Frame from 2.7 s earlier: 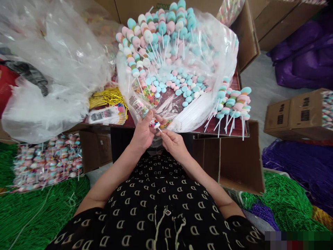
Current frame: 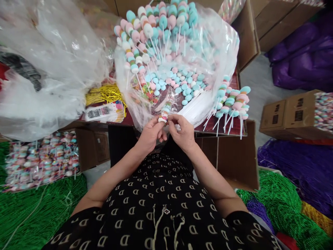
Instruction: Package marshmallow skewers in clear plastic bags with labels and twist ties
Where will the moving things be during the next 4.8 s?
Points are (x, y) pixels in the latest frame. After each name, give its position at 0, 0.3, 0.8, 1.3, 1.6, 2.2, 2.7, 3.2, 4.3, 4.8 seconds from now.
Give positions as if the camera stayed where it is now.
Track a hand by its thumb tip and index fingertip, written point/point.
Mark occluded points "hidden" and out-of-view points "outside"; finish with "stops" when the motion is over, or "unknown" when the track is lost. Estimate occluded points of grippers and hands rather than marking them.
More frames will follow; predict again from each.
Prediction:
left hand: (166, 121)/(167, 120) (163, 122)/(164, 113) (162, 123)/(165, 114) (163, 122)/(163, 112) (164, 120)/(165, 116) (165, 123)/(164, 122) (164, 122)/(164, 113) (164, 123)/(165, 112) (165, 122)/(167, 117) (163, 120)/(164, 112)
right hand: (170, 121)/(166, 120) (167, 120)/(164, 120) (166, 120)/(164, 121) (168, 123)/(167, 125) (168, 123)/(166, 125) (168, 126)/(166, 127) (166, 122)/(164, 122) (166, 121)/(164, 122) (170, 125)/(167, 127) (168, 122)/(165, 122)

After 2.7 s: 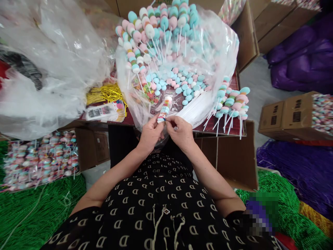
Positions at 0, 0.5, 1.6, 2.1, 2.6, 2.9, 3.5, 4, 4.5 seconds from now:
left hand: (165, 122)/(164, 113) (164, 122)/(165, 112) (166, 121)/(167, 117) (163, 120)/(165, 112) (166, 120)/(162, 111) (165, 118)/(168, 118) (170, 122)/(166, 121) (167, 120)/(165, 116) (166, 120)/(164, 113)

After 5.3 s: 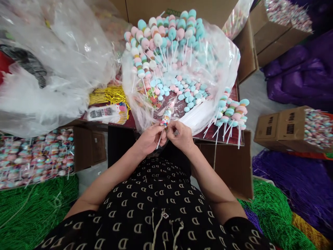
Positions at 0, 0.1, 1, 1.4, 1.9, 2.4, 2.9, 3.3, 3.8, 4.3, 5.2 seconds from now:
marshmallow skewer in clear printed bag: (168, 114) (171, 115) (167, 114) (168, 113) (171, 116) (167, 116) (166, 116) (166, 118) (167, 119) (169, 121) (166, 109)
left hand: (166, 126)/(164, 130) (168, 126)/(165, 130) (164, 125)/(165, 117) (164, 125)/(162, 113) (168, 124)/(169, 121) (165, 125)/(165, 117) (166, 124)/(164, 118) (165, 126)/(167, 118) (166, 129)/(170, 117) (165, 128)/(170, 124) (169, 128)/(168, 130)
right hand: (171, 129)/(168, 130) (171, 129)/(168, 131) (169, 125)/(166, 124) (168, 127)/(165, 128) (170, 129)/(169, 129) (167, 128)/(166, 124) (165, 126)/(162, 127) (171, 130)/(164, 128) (171, 131)/(166, 126) (164, 137)/(163, 145) (168, 135)/(168, 122)

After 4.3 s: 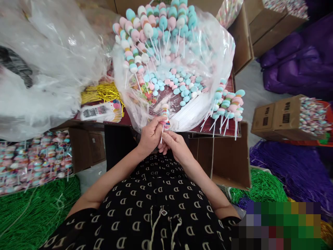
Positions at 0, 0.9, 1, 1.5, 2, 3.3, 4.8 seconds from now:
marshmallow skewer in clear printed bag: (165, 117) (162, 105) (163, 103) (164, 101) (158, 103) (161, 105) (169, 113)
left hand: (161, 123)/(167, 119) (165, 124)/(165, 126) (166, 124)/(165, 127) (168, 122)/(163, 121) (161, 125)/(158, 131) (169, 123)/(163, 131) (168, 132)/(164, 135)
right hand: (161, 133)/(161, 141) (165, 131)/(164, 118) (163, 130)/(162, 118) (167, 128)/(164, 121) (164, 128)/(161, 120) (175, 114)/(169, 111) (171, 104)/(171, 90)

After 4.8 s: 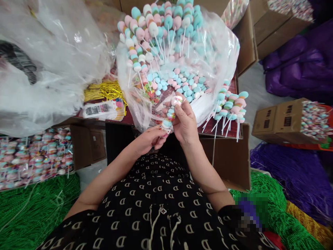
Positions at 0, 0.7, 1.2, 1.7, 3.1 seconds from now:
marshmallow skewer in clear printed bag: (172, 112) (172, 106) (170, 105) (172, 116) (129, 99)
left hand: (170, 132)/(165, 135) (169, 127)/(168, 130) (172, 128)/(167, 140) (171, 133)/(169, 137) (130, 114)/(135, 122)
right hand: (175, 104)/(174, 90) (162, 122)/(158, 122) (165, 120)/(159, 130) (171, 114)/(163, 111) (128, 99)/(126, 92)

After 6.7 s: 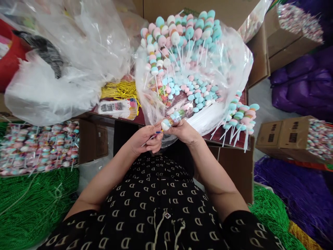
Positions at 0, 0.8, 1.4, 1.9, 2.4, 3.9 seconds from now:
marshmallow skewer in clear printed bag: (175, 117) (164, 101) (163, 100) (165, 100) (164, 103) (169, 100)
gold twist tie: (162, 129) (159, 117) (159, 117) (160, 116) (161, 117) (162, 115)
left hand: (165, 125)/(157, 140) (159, 115)/(158, 128) (160, 114)/(156, 122) (163, 113)/(160, 121) unknown
right hand: (161, 133)/(159, 130) (157, 116)/(159, 122) (161, 117)/(159, 119) (162, 116)/(157, 116) (163, 118)/(158, 112) (166, 116)/(162, 115)

